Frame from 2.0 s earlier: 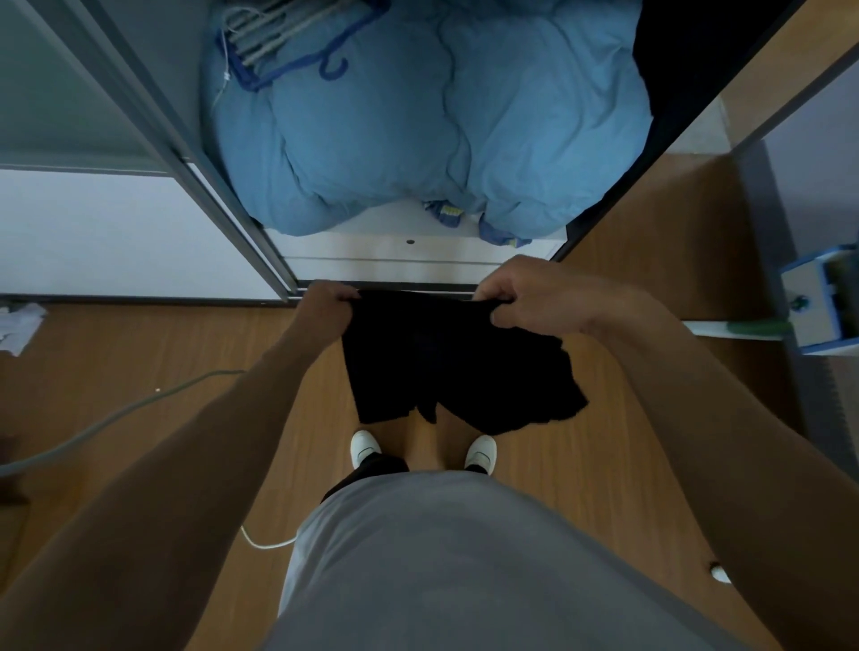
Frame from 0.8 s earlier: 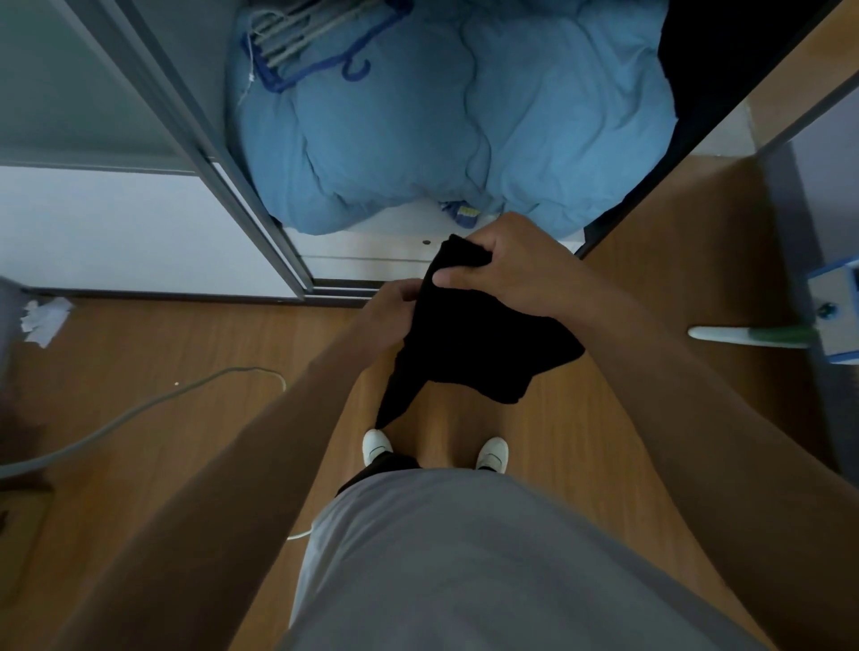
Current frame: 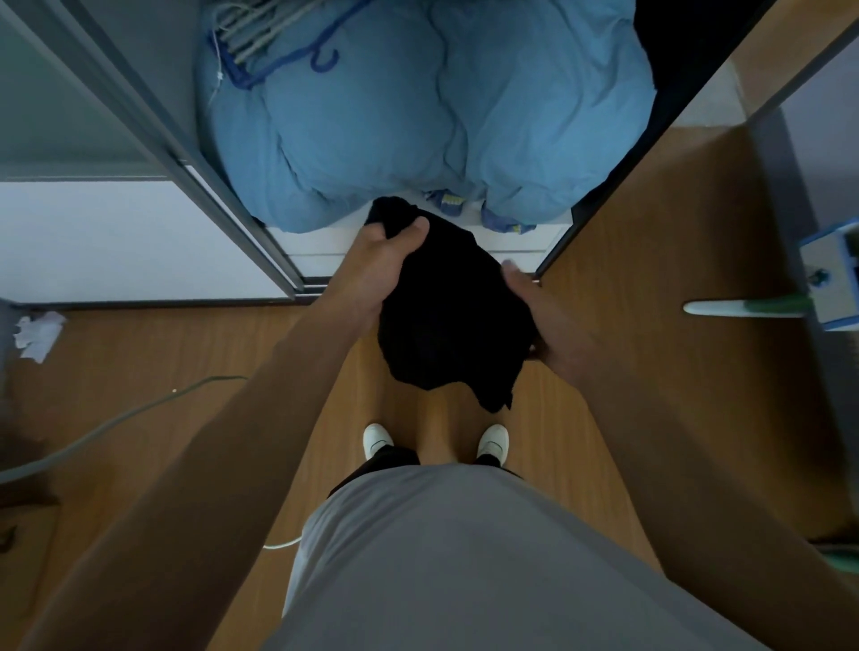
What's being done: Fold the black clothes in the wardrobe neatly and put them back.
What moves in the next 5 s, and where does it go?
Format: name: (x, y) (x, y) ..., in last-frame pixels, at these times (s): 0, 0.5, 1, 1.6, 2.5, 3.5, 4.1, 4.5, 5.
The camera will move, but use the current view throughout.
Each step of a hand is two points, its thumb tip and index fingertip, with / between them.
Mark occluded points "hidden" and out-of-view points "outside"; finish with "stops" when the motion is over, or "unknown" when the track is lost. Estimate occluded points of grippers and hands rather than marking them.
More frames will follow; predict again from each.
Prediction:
black short garment: (452, 309) (453, 280) (474, 316) (460, 293) (425, 297) (458, 274) (412, 264) (381, 231) (293, 34)
left hand: (428, 217)/(428, 229) (443, 218)/(448, 236) (435, 253)/(443, 261) (423, 237)/(438, 252) (407, 247)/(419, 259) (406, 292)/(407, 257) (365, 219)/(385, 222) (296, 185)/(283, 171) (181, 20)/outside
right hand: (497, 265)/(487, 285) (481, 294)/(488, 269) (533, 219)/(512, 231) (513, 253)/(503, 250) (493, 289)/(498, 274) (506, 204)/(485, 211) (472, 277)/(458, 274) (455, 174)/(441, 181) (410, 28)/outside

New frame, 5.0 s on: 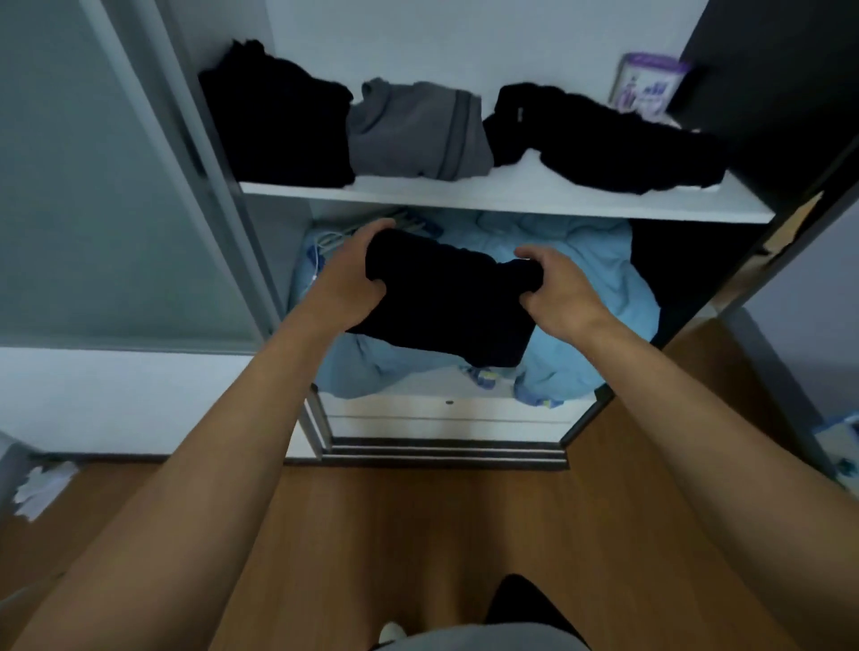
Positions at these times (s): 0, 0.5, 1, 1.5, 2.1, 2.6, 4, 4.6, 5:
black short garment: (450, 295) (463, 71) (438, 97) (429, 107) (422, 105) stops
black long-sleeved top: (611, 141) (611, 141) (611, 141) (611, 141) (611, 141) (647, 74) (462, 352) (474, 313) (464, 276)
left hand: (374, 283)/(390, 224) (390, 62)/(395, 21) (392, 52)/(373, 76) (382, 95)/(363, 66) (484, 119)/(482, 126) (586, 100)/(591, 125) (395, 335)/(395, 331) (376, 250)/(387, 258) (413, 195)/(437, 201)
right hand: (528, 295)/(514, 252) (528, 39)/(529, 30) (483, 90)/(479, 96) (471, 102)/(466, 104) (588, 158)/(599, 157) (594, 161)/(604, 163) (510, 324)/(497, 312) (623, 253)/(622, 241) (534, 289)/(549, 260)

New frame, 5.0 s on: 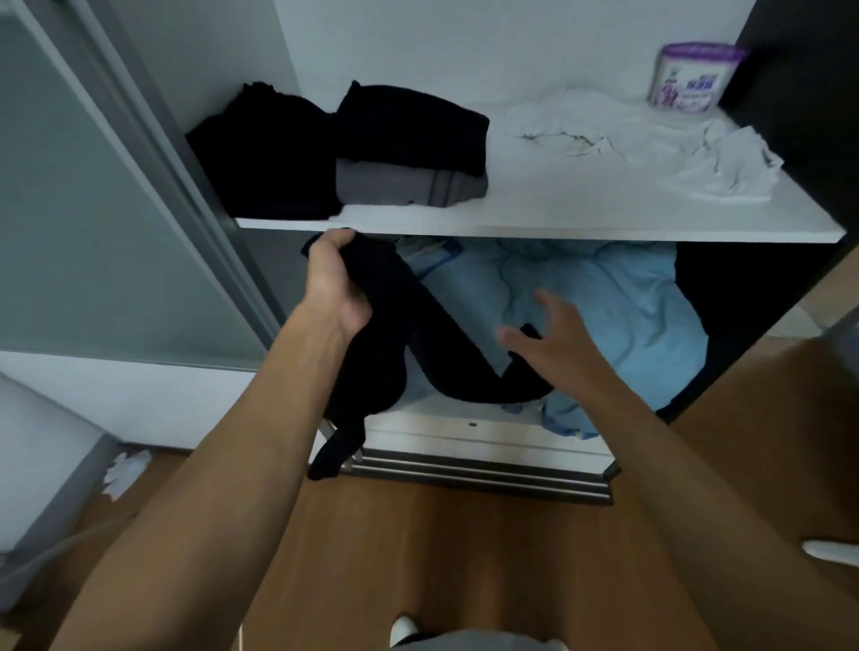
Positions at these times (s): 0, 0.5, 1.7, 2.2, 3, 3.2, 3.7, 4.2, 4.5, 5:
black long-sleeved top: (383, 329) (444, 304) (475, 348) (488, 386) (484, 391) (473, 391) (475, 408) (469, 414) (457, 422) (482, 455)
left hand: (360, 234)/(385, 240) (335, 181)/(353, 198) (467, 169)/(485, 191) (481, 287)/(452, 279) (418, 324)/(438, 324) (398, 299)/(413, 298) (347, 326)/(369, 321) (408, 350)/(371, 356) (380, 340)/(374, 357) (484, 350)/(491, 383)
right hand: (496, 332)/(524, 296) (501, 181)/(506, 197) (512, 245)/(521, 245) (518, 251)/(510, 264) (540, 283)/(542, 315) (541, 327)/(570, 362) (554, 364)/(570, 375) (603, 351)/(598, 351) (564, 409)/(568, 406) (507, 363)/(495, 367)

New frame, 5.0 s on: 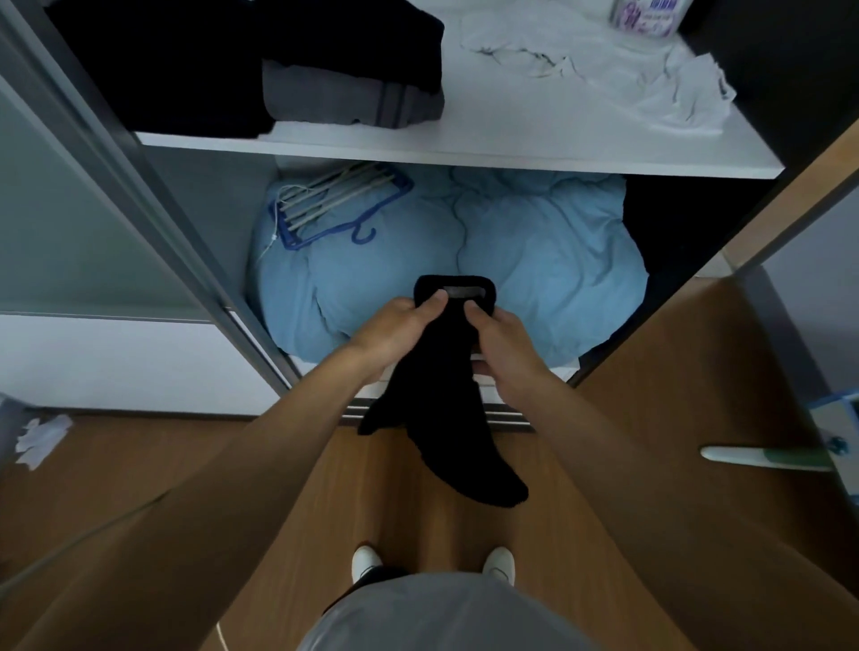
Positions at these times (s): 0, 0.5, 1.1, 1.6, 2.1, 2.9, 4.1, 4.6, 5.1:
black long-sleeved top: (443, 396) (453, 386) (448, 407) (445, 417) (463, 410) (440, 412) (447, 422) (433, 414) (433, 441)
left hand: (445, 289)/(452, 324) (467, 322)/(468, 323) (451, 352)/(445, 362) (446, 341)/(435, 323) (454, 360)/(446, 348) (386, 342)/(401, 334) (385, 370)/(396, 352) (374, 367)/(398, 362) (372, 360)/(398, 353)
right hand: (469, 302)/(455, 307) (473, 306)/(474, 335) (477, 355)/(480, 326) (468, 338)/(453, 322) (470, 303)/(469, 314) (458, 347)/(448, 335) (471, 385)/(489, 391) (507, 386)/(500, 394) (414, 405)/(419, 391)

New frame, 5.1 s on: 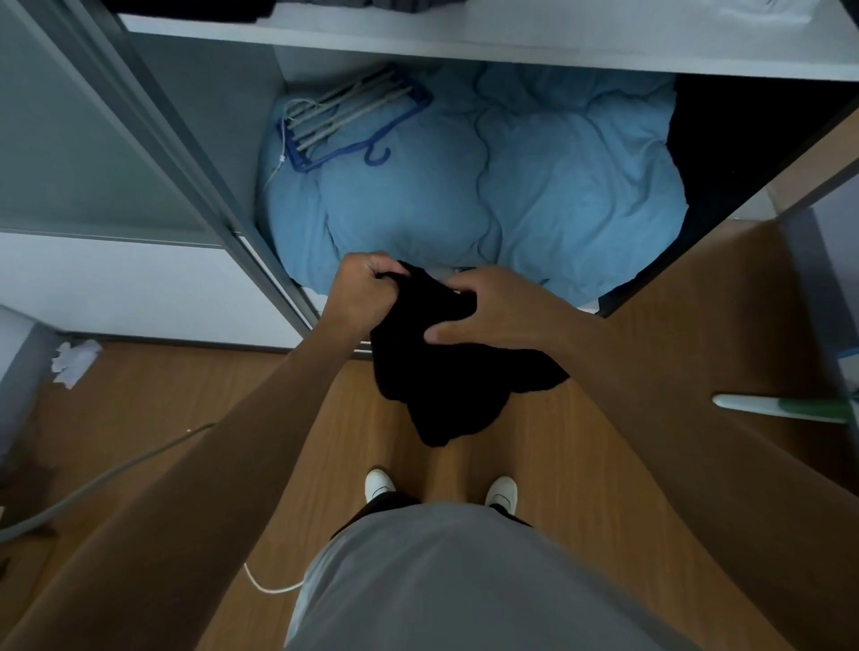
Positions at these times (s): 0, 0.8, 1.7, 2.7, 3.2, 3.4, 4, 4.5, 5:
black long-sleeved top: (446, 365) (463, 361) (443, 348) (467, 344) (453, 355) (450, 342) (461, 324) (427, 349) (463, 334)
left hand: (384, 283)/(412, 275) (387, 343)/(392, 346) (345, 300)/(341, 323) (427, 325)/(442, 329) (448, 286)/(459, 292) (437, 277)/(448, 285) (418, 255)/(423, 272) (420, 248)/(432, 275) (428, 277)/(437, 284)
right hand: (427, 326)/(433, 313) (472, 298)/(447, 294) (474, 296)/(473, 313) (430, 284)/(470, 288) (489, 294)/(471, 336) (481, 303)/(474, 314) (510, 242)/(501, 248) (455, 326)/(452, 304) (489, 291)/(484, 287)

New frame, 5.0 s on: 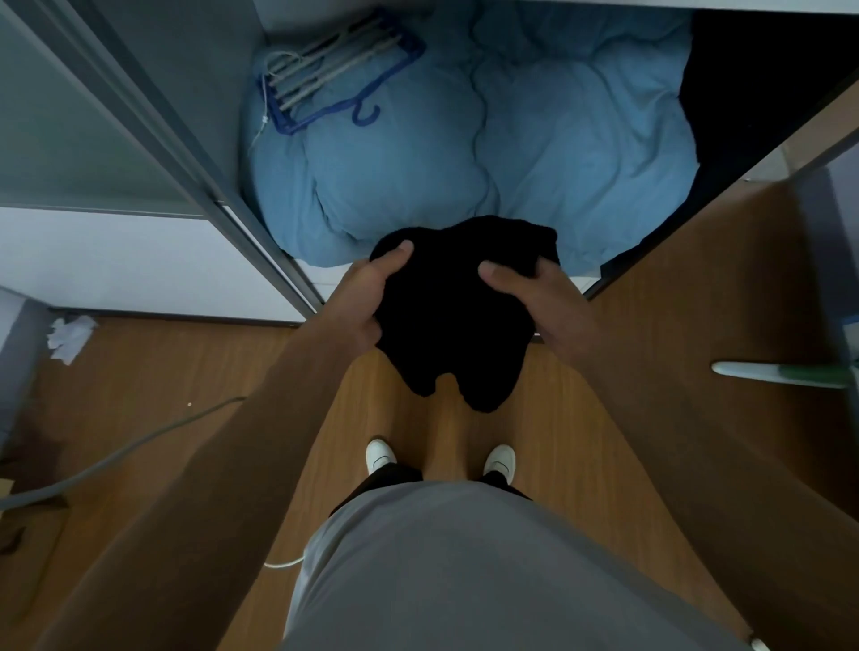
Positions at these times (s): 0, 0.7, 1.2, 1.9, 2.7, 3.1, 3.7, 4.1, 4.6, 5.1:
black long-sleeved top: (456, 309) (474, 320) (447, 341) (476, 322) (470, 272) (416, 294) (398, 139) outside outside outside
left hand: (418, 248)/(428, 255) (425, 260)/(436, 266) (421, 283)/(428, 271) (440, 286)/(412, 238) (404, 231)/(407, 241) (379, 268)/(380, 261) (310, 179)/(329, 155) outside outside outside
right hand: (483, 263)/(478, 258) (527, 258)/(536, 248) (490, 346)/(505, 337) (523, 275)/(502, 278) (589, 224)/(516, 242) (485, 302)/(464, 293) (485, 75)/(455, 78) outside outside outside

